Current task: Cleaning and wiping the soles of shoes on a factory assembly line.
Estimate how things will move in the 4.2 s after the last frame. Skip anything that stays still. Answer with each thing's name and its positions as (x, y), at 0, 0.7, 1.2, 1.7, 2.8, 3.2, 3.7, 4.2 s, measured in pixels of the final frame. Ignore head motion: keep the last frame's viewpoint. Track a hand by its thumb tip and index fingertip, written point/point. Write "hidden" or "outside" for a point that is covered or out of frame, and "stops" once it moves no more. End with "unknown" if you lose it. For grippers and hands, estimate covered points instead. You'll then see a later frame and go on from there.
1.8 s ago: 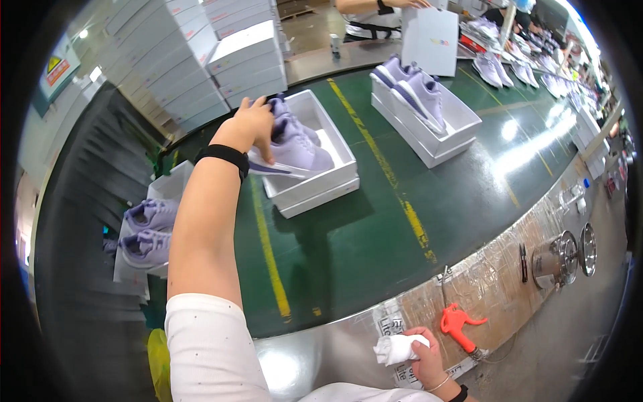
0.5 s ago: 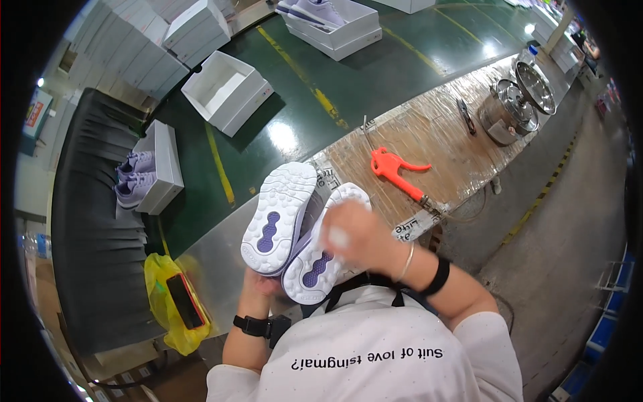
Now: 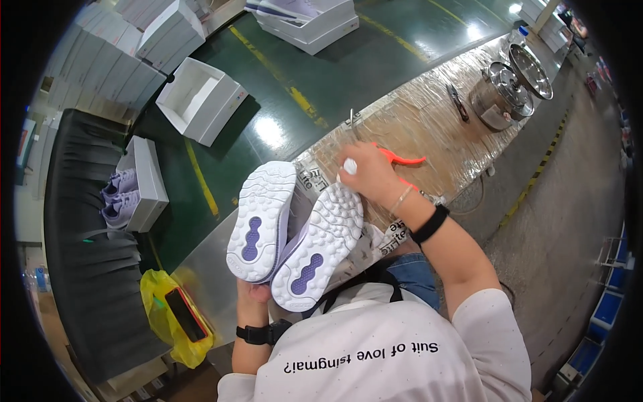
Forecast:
white cleaning cloth: (349, 168) (367, 201) (316, 194) (273, 224) (282, 225) (239, 226) (273, 226) (268, 230)
pair of lavender sneakers: (291, 236) (298, 224) (294, 234) (285, 234) (291, 227) (299, 244) (302, 239) (269, 200)
left hand: (254, 238)/(271, 227) (257, 234)/(273, 223) (258, 232)/(280, 225) (262, 233)/(284, 226) (268, 228)/(285, 220) (274, 228)/(291, 219) (271, 215)/(299, 212) (236, 194)/(267, 186)
right hand: (344, 173)/(344, 165) (362, 196)/(367, 189) (313, 193)/(313, 182) (270, 238)/(262, 228) (273, 234)/(273, 223) (238, 236)/(236, 227) (263, 232)/(258, 222) (271, 210)/(268, 201)

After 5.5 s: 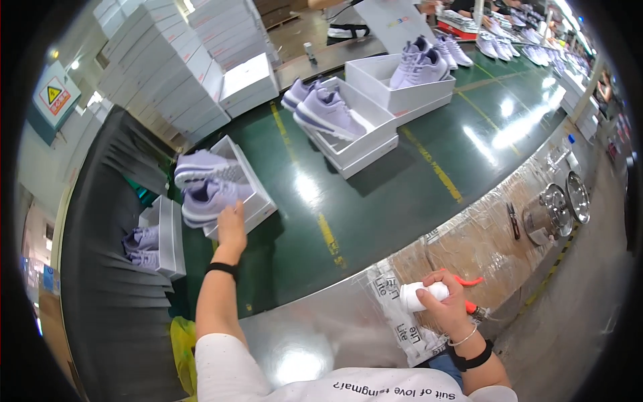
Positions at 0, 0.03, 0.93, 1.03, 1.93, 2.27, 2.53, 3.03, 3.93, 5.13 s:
white cleaning cloth: (422, 294) (429, 294) (581, 209) (582, 204) (411, 295) (382, 290) (356, 314) (384, 298) (351, 381) (386, 353)
pair of lavender sneakers: (211, 187) (212, 188) (173, 206) stops
lavender sneaker: (330, 115) (330, 115) (331, 119) (327, 118) (333, 338) (341, 349) (334, 353) (339, 343) (355, 339) (361, 338)
white shoebox: (241, 191) (242, 191) (196, 206) stops
left hand: (238, 221)/(239, 201) (236, 222)/(238, 203) (301, 133)/(303, 105) (298, 135)/(301, 104) (301, 323)/(320, 330) (308, 336)/(321, 345) (309, 336)/(323, 344) (315, 335)/(332, 332) (333, 322)/(349, 327) (347, 317)/(365, 320)
right hand: (419, 291)/(426, 283) (427, 291)/(434, 283) (587, 191)/(589, 196) (585, 191)/(588, 196) (412, 300)/(416, 294) (368, 297)/(371, 291) (350, 319)/(352, 313) (380, 297)/(386, 292) (353, 381)/(351, 377) (381, 342)/(382, 341)

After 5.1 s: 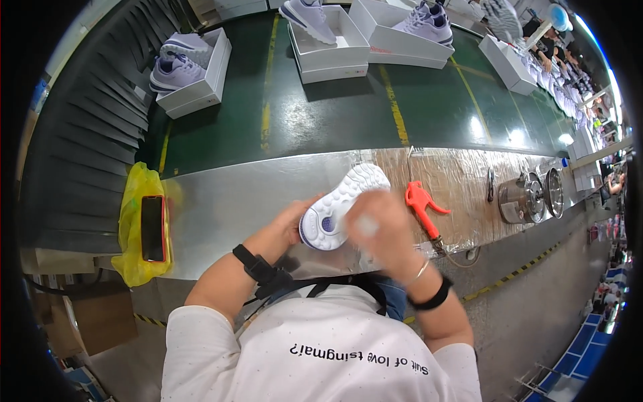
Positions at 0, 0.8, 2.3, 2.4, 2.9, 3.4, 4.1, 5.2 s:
white cleaning cloth: (364, 226) (381, 223) (379, 231) (385, 226) (363, 179) (369, 170) (344, 229) (356, 251)
lavender sneaker: (342, 206) (299, 12) (272, 61) stops
lavender sneaker: (308, 19) hidden (233, 43) (265, 126) (297, 228) (298, 226) (318, 211) (335, 208)
left hand: (326, 193)/(341, 204) (267, 28)/(267, 16) (212, 31)/(204, 40) (236, 96)/(240, 116) (275, 211)/(282, 226) (273, 210)/(278, 220) (296, 202)/(308, 210) (311, 194)/(322, 203)
right hand: (361, 214)/(365, 209) (375, 220)/(382, 217) (375, 228)/(385, 225) (380, 224)/(392, 219) (346, 186)/(354, 179) (362, 169)/(367, 166) (331, 227)/(336, 224) (347, 246)/(352, 245)

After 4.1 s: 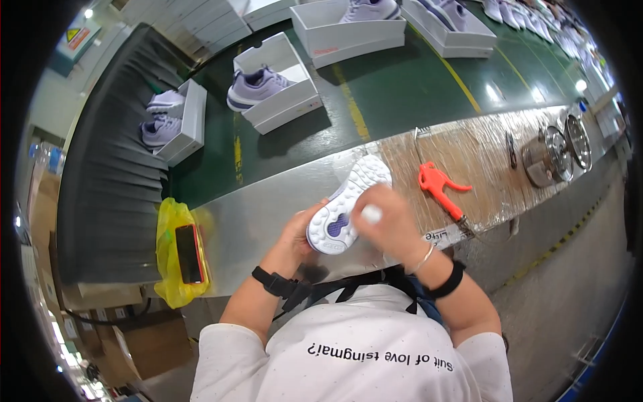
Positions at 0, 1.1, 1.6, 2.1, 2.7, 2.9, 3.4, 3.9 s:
white cleaning cloth: (371, 214) (385, 231) (422, 202) (415, 202) (441, 183) (484, 157) (503, 152) (505, 151)
lavender sneaker: (348, 204) (362, 197) (297, 109) (253, 79) (211, 82) stops
white shoebox: (278, 85) (278, 85) (278, 85) (278, 85) (243, 89) (202, 112) stops
white shoebox: (349, 33) (349, 33) (349, 33) (349, 33) (349, 33) (349, 33) (327, 34) (287, 66)
left hand: (325, 199)/(338, 205) (339, 189)/(350, 196) (272, 104)/(274, 113) (236, 78)/(237, 78) (269, 109)/(275, 95) (284, 82)/(285, 65) (300, 50)/(298, 40) (248, 101)/(246, 90)
right hand: (358, 214)/(362, 211) (375, 229)/(379, 227) (417, 200)/(423, 196) (409, 198)/(415, 193) (439, 178)/(446, 174) (483, 151)/(490, 146) (501, 146)/(515, 130) (425, 207)/(435, 176)

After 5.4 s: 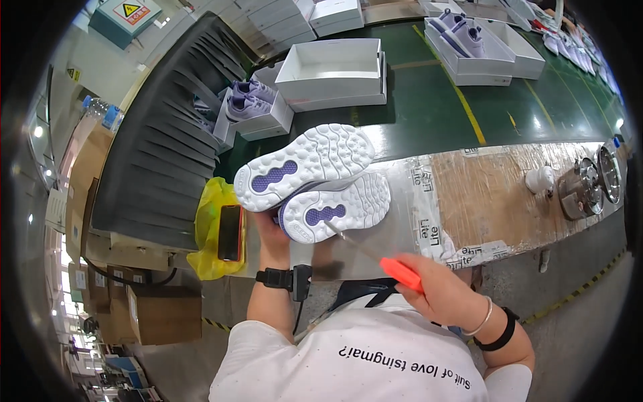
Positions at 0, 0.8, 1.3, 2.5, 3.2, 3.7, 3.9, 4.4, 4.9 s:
white cleaning cloth: (539, 179) (539, 179) (539, 179) (539, 179) (539, 179) (539, 179) (539, 181) (540, 185) (411, 181)
orange air blow gun: (400, 271) (438, 263) (436, 260) (438, 252) (390, 191) (441, 206) (451, 213) stops
pair of lavender sneakers: (316, 183) (294, 188) (349, 216) (349, 214) (349, 217) (311, 166) (342, 183) (343, 208) (342, 209)
left hand: (255, 190)/(279, 169) (243, 182)/(271, 165) (350, 283)/(342, 267) (361, 286)/(347, 267) (361, 288)/(352, 276) (258, 170)/(283, 157) (266, 182)/(288, 173) (284, 221)/(309, 204) (286, 223)/(311, 208)
right hand: (407, 277)/(400, 249) (436, 278)/(435, 255) (434, 280)/(434, 257) (440, 269)/(438, 250) (394, 212)/(397, 198) (440, 224)/(452, 196) (514, 183)/(524, 159) (543, 189)/(551, 176) (409, 190)/(414, 169)

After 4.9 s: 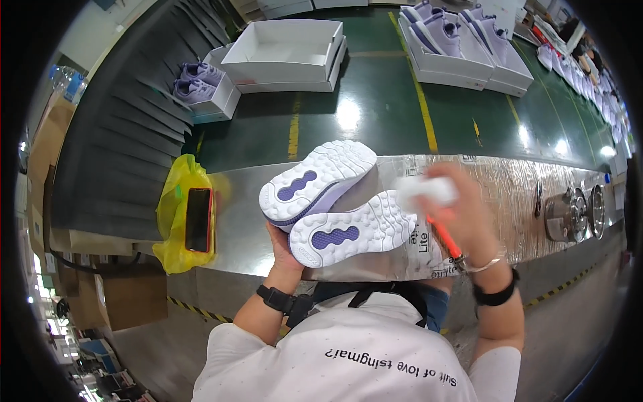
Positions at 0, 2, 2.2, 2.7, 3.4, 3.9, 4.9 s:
white cleaning cloth: (424, 192) (375, 159) (385, 140) (344, 129) (467, 217) (476, 196) (395, 202)
pair of lavender sneakers: (334, 205) (342, 226) (343, 226) (330, 205) (268, 44) stops
lavender sneaker: (440, 35) (440, 35) (440, 35) (440, 35) (440, 35) (440, 35) (395, 200)
left hand: (267, 215)/(296, 197) (273, 218)/(308, 213) (275, 218)/(308, 212) (264, 178)/(295, 169) (293, 25)/(283, 27) (367, 24)/(370, 8) (355, 183)/(368, 197)
right hand: (418, 200)/(427, 178) (375, 165)/(377, 155) (384, 146)/(387, 137) (342, 143)/(342, 135) (467, 218)/(472, 213) (473, 200)/(479, 196) (388, 203)/(401, 176)

